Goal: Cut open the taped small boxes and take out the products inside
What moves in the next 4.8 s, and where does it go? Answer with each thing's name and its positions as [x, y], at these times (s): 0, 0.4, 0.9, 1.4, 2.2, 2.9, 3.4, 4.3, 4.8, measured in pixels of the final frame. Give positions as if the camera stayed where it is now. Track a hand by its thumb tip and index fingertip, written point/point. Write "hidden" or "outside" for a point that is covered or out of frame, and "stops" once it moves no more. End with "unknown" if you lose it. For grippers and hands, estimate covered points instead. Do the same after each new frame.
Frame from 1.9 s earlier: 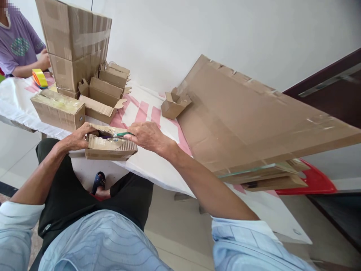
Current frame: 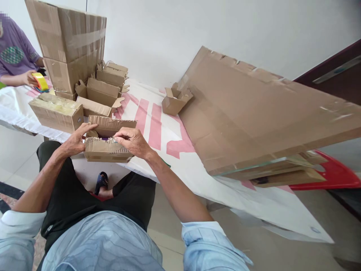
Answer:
small cardboard box with torn flaps: [110, 144] [110, 143] [109, 144] [111, 144] [111, 145] [110, 148] [110, 148] [111, 149] [113, 150]
left hand: [94, 144]/[99, 126] [94, 135]/[98, 129] [105, 139]/[100, 130] [103, 140]/[98, 127] [102, 139]/[98, 139] [100, 144]/[98, 143] [100, 145]/[98, 144] [101, 146]/[100, 140] [103, 141]/[103, 133]
right hand: [114, 137]/[113, 142] [114, 136]/[114, 140] [114, 133]/[115, 137] [140, 114]/[139, 119] [118, 141]/[119, 134] [109, 143]/[108, 137] [111, 137]/[112, 140] [123, 127]/[126, 136] [116, 132]/[123, 139]

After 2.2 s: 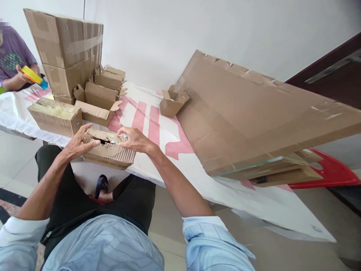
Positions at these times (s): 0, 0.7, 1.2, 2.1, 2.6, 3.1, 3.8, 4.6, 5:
small cardboard box with torn flaps: [109, 148] [109, 151] [109, 151] [110, 152] [112, 154] stops
left hand: [101, 143]/[97, 143] [99, 148]/[97, 146] [99, 149]/[97, 147] [100, 149]/[99, 144] [102, 144]/[102, 137] [108, 140]/[108, 143] [111, 139]/[112, 143] stops
right hand: [117, 145]/[118, 137] [108, 147]/[107, 141] [109, 140]/[111, 143] [121, 130]/[125, 139] [114, 135]/[121, 142] [113, 141]/[114, 145] [116, 139]/[117, 145] [122, 136]/[123, 142] [133, 126]/[134, 135]

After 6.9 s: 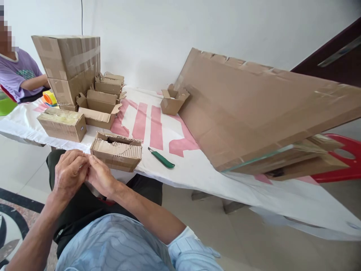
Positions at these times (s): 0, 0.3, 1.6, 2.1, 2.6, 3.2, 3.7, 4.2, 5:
small cardboard box with torn flaps: [117, 152] [117, 152] [117, 152] [117, 152] [117, 152] [115, 150] [114, 159] [115, 151] [121, 149]
left hand: [87, 160]/[90, 165] [82, 172]/[87, 174] unknown
right hand: [87, 152]/[80, 159] [81, 154]/[76, 164] [80, 181]/[80, 182] [88, 178]/[86, 180] [129, 151]/[123, 151] [128, 160]/[124, 150] [120, 183]/[118, 187] [123, 159]/[124, 161] [124, 146]/[123, 148]

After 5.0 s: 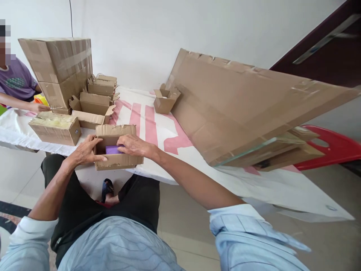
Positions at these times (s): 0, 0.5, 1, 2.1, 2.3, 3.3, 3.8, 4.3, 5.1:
small cardboard box with torn flaps: [117, 151] [119, 150] [120, 150] [124, 139] [124, 134] [117, 142] stops
purple tissue pack: [113, 150] [113, 150] [114, 151] [114, 138] [121, 132] [135, 135] [114, 126] [113, 129] [121, 108]
left hand: [106, 159]/[103, 141] [109, 160]/[105, 138] [111, 162]/[106, 139] [106, 155]/[105, 130] [104, 151]/[104, 127] [112, 133]/[114, 120] [108, 129]/[100, 120] [103, 134]/[99, 128] [107, 125]/[107, 115]
right hand: [120, 148]/[119, 150] [130, 142]/[130, 141] [120, 151]/[127, 151] [124, 134]/[130, 127] [127, 128]/[134, 121] [121, 122]/[121, 117] [116, 133]/[111, 121] [123, 125]/[116, 120] [122, 112]/[119, 109]

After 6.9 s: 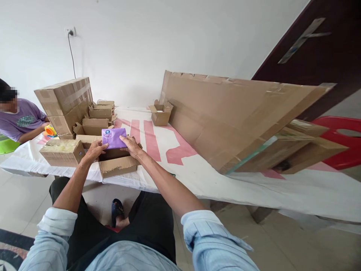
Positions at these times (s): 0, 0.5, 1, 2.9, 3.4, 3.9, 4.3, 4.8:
purple tissue pack: [114, 139] [115, 133] [125, 133] [133, 142] [132, 144] [132, 145] [131, 143] [125, 144]
open empty cardboard box: [92, 129] [92, 129] [92, 129] [92, 129] [97, 125] [102, 121] [105, 117] [120, 109]
left hand: [113, 145]/[110, 144] [112, 142]/[111, 136] [112, 149]/[110, 133] [105, 145]/[99, 149] unknown
right hand: [117, 136]/[118, 138] [121, 131]/[119, 130] [128, 134]/[128, 126] [136, 142]/[135, 142] [135, 144]/[136, 144] [135, 144]/[135, 144] [134, 144]/[135, 143] [129, 147]/[129, 141]

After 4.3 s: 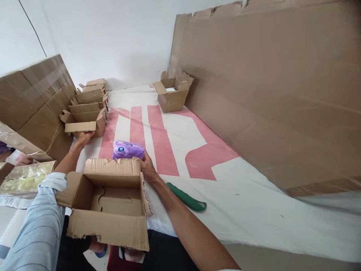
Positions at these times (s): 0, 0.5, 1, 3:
small cardboard box with torn flaps: [108, 201] [108, 201] [108, 201] [77, 142]
purple tissue pack: [129, 151] [120, 153] [92, 140] [99, 134]
left hand: [99, 132]/[95, 133] [111, 161]/[118, 150] [87, 146]/[87, 137] [75, 152]/[77, 149]
right hand: [132, 157]/[133, 150] [124, 163]/[124, 150] [127, 161]/[126, 149] [133, 153]/[133, 147]

